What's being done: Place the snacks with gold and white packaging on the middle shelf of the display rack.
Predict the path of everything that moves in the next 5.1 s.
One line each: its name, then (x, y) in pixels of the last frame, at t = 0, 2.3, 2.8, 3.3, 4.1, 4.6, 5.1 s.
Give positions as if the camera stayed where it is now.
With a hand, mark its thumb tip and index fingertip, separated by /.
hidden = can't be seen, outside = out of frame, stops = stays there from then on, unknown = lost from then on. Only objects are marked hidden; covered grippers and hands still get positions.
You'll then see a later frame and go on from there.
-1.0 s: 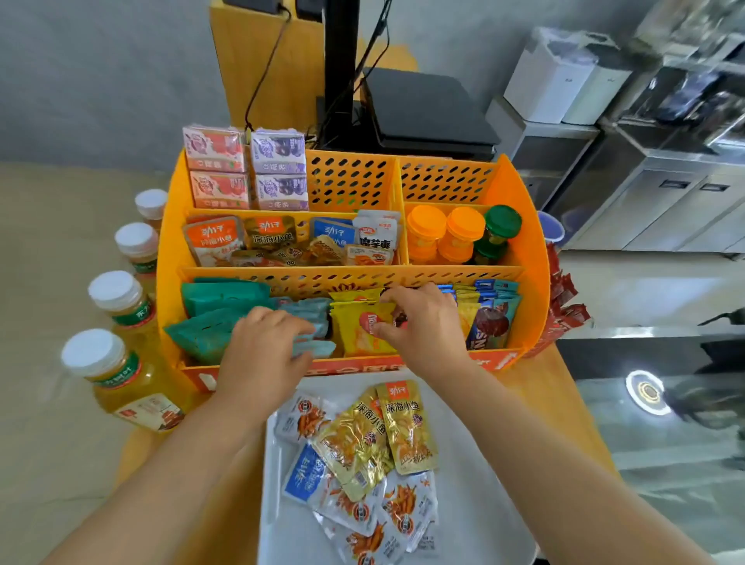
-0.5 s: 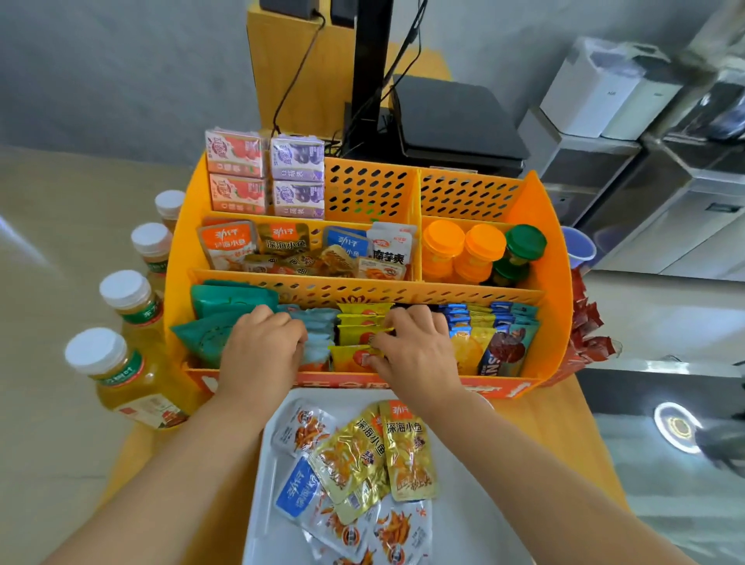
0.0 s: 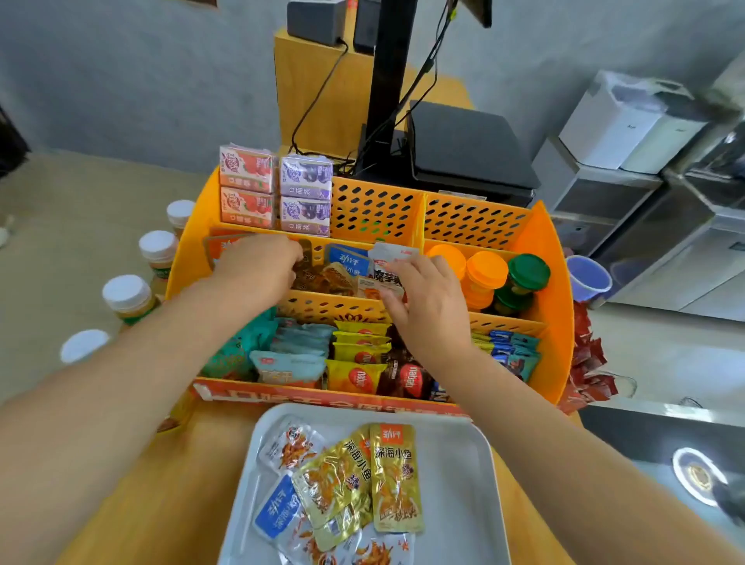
bunch of assorted snack packets: (324, 277) (354, 299) (365, 488) (353, 483) (353, 483) (353, 483) hidden
red and white snack packet: hidden hidden hidden hidden (320, 281) (421, 323) (383, 518)
left hand: (291, 269)/(298, 254) (301, 269)/(302, 270) (330, 447)/(317, 438) (280, 322)/(290, 291) (282, 325)/(303, 307) (346, 334)/(340, 331) outside/(304, 493)
right hand: (384, 289)/(391, 266) (402, 253)/(402, 258) (398, 443)/(404, 423) (310, 300)/(348, 291) (315, 287)/(319, 286) (418, 302)/(408, 290) (390, 511)/(392, 506)

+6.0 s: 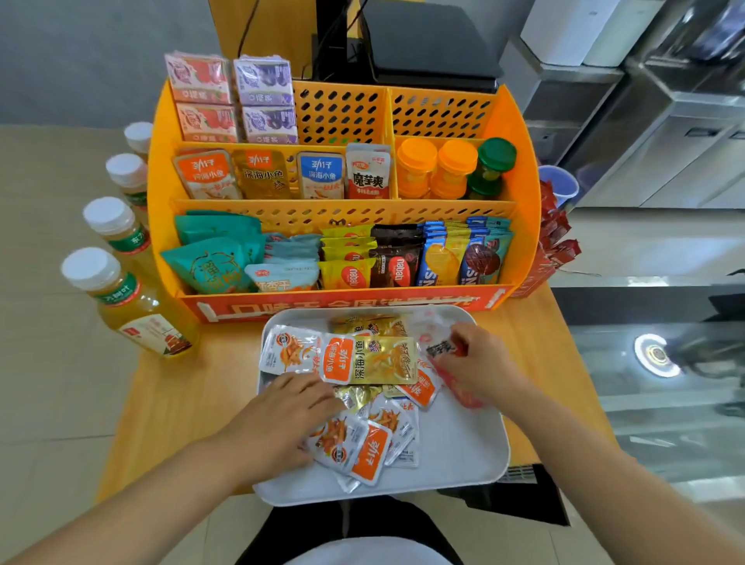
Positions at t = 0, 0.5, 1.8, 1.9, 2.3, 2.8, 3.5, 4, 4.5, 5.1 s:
red and white snack packet: (448, 361) (466, 316) (368, 180) (368, 181) (367, 174) stops
stack of gold snack packets: (372, 344) (372, 344) (372, 344) (372, 344) (372, 344) (388, 349) (383, 359) (377, 360) (412, 352) (436, 352)
blue and white snack packet: (326, 440) (343, 379) (320, 394) (320, 394) (320, 394) (332, 392) (315, 426) (314, 430) (324, 439) (324, 439)
left hand: (309, 465)/(342, 414) (335, 413)/(337, 346) (345, 195)/(341, 215) (346, 197)/(344, 214) (345, 195)/(347, 187) (336, 379)/(330, 359) (325, 412)/(340, 375) (319, 417)/(327, 398) (385, 366)/(355, 332) (345, 330)/(354, 317)
right hand: (438, 354)/(449, 353) (460, 302)/(459, 298) (390, 166)/(392, 149) (389, 166)/(391, 155) (390, 229)/(388, 220) (406, 328)/(402, 325) (403, 396)/(407, 355) (394, 371)/(398, 330) (423, 333)/(421, 330) (439, 337)/(448, 321)

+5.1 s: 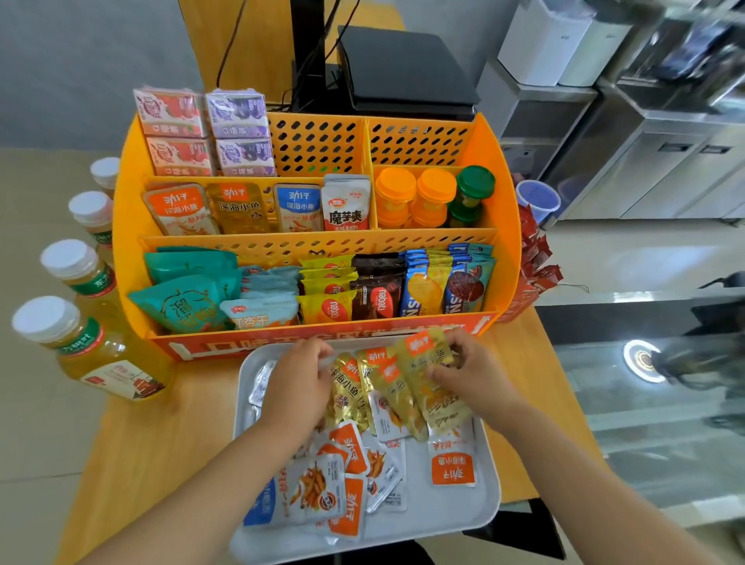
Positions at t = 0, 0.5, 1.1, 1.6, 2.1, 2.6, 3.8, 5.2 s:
stack of gold snack packets: (421, 384) (434, 358) (457, 346) (466, 359) (398, 355) (392, 354) (359, 327) (234, 213)
left hand: (327, 365)/(335, 351) (344, 365)/(343, 359) (368, 357)/(364, 375) (373, 343)/(375, 345) (345, 325)/(346, 327) (371, 370)/(389, 328) (361, 362)/(347, 327) (226, 233)/(214, 228)
right hand: (424, 370)/(432, 353) (436, 343)/(436, 334) (470, 330)/(464, 319) (477, 341)/(459, 336) (415, 336)/(402, 329) (399, 380)/(424, 352) (360, 356)/(366, 318) (263, 215)/(241, 195)

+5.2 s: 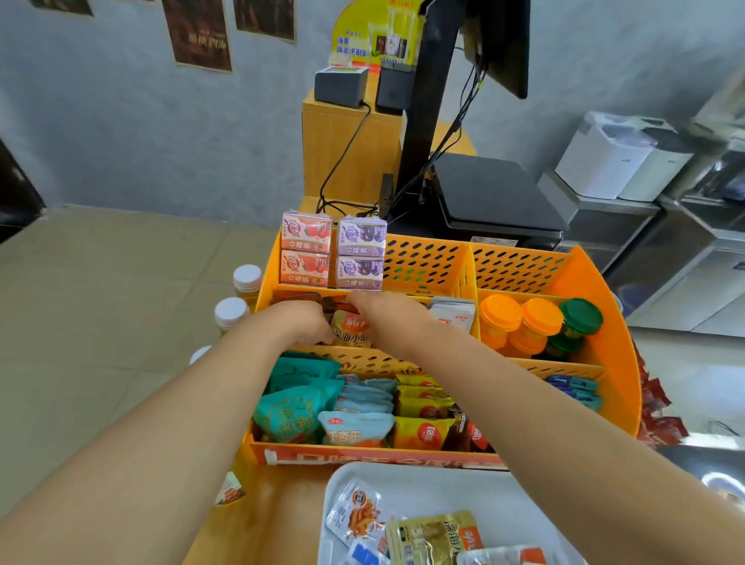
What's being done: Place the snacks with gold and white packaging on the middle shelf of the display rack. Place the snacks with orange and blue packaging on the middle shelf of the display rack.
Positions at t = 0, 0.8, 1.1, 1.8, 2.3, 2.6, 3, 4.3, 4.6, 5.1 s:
gold snack packet: (433, 538) (433, 538) (433, 538) (433, 538) (433, 538) (427, 553) (430, 510) (347, 325) stops
left hand: (332, 339)/(321, 332) (337, 340)/(326, 333) (332, 341)/(320, 333) (328, 338)/(322, 331) (350, 327)/(337, 341) (398, 463)/(388, 473) (412, 468)/(417, 490) (340, 348)/(324, 344) (344, 354)/(316, 333) (468, 495)/(464, 456)
right hand: (369, 326)/(352, 305) (379, 296)/(368, 294) (401, 310)/(389, 311) (374, 318)/(377, 324) (436, 444)/(425, 443) outside/(438, 521) (454, 496)/(458, 498) (361, 326)/(368, 324) (366, 336)/(372, 321) (512, 515)/(505, 505)

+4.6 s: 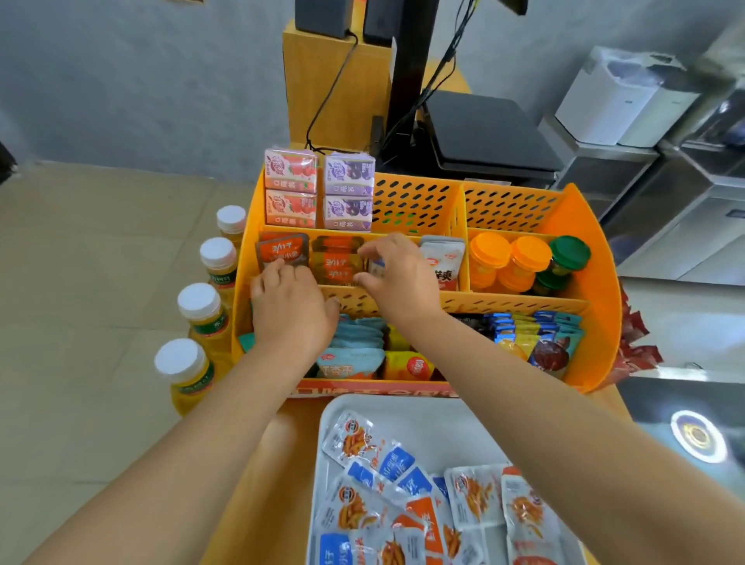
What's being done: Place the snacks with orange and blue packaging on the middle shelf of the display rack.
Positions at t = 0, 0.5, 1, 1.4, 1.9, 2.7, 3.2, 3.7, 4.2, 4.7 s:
stack of orange and white snack packets: (530, 521) (530, 521) (520, 506) (473, 448) (464, 466) (324, 434) (318, 442) (333, 443) (426, 433) (436, 445)
blue and white snack packet: (370, 548) (370, 548) (370, 548) (370, 548) (370, 548) (372, 516) (379, 504) (384, 493) stops
left hand: (333, 292)/(305, 272) (453, 416)/(450, 383) (489, 496)/(484, 473) (452, 442)/(462, 428) (446, 409)/(470, 425) (331, 423)/(328, 404) (328, 428)/(327, 412) (340, 430)/(336, 413) (398, 451)/(413, 435) (420, 458)/(404, 398)
right hand: (355, 274)/(361, 259) (493, 434)/(487, 425) (515, 508)/(518, 464) (510, 421)/(509, 418) (448, 470)/(428, 455) (394, 518)/(408, 510) outside/(385, 497) (431, 467)/(440, 431) (471, 433)/(447, 407) (465, 445)/(449, 430)

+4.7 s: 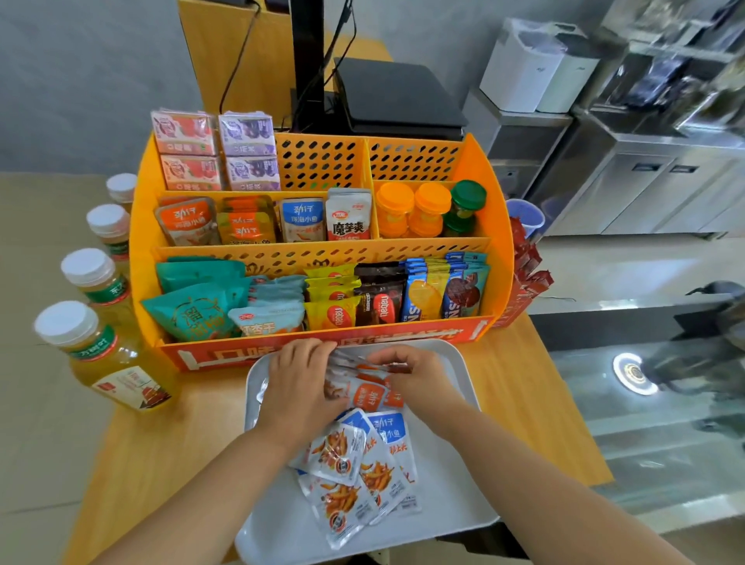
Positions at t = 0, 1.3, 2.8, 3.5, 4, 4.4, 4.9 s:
stack of orange and white snack packets: (359, 382) (380, 385) (192, 203) (182, 222) stops
blue and white snack packet: hidden hidden (354, 368) (354, 368) (354, 368) (354, 368) (380, 386)
left hand: (349, 400)/(330, 348) (370, 401)/(368, 369) (192, 224)/(178, 190) (179, 217)/(168, 200) (220, 236)/(205, 216) (302, 375)/(302, 364) (321, 463)/(327, 411)
right hand: (388, 381)/(368, 367) (397, 342)/(379, 364) (184, 221)/(197, 175) (206, 218)/(215, 210) (241, 227)/(248, 231) (354, 355)/(358, 364) (387, 395)/(392, 361)

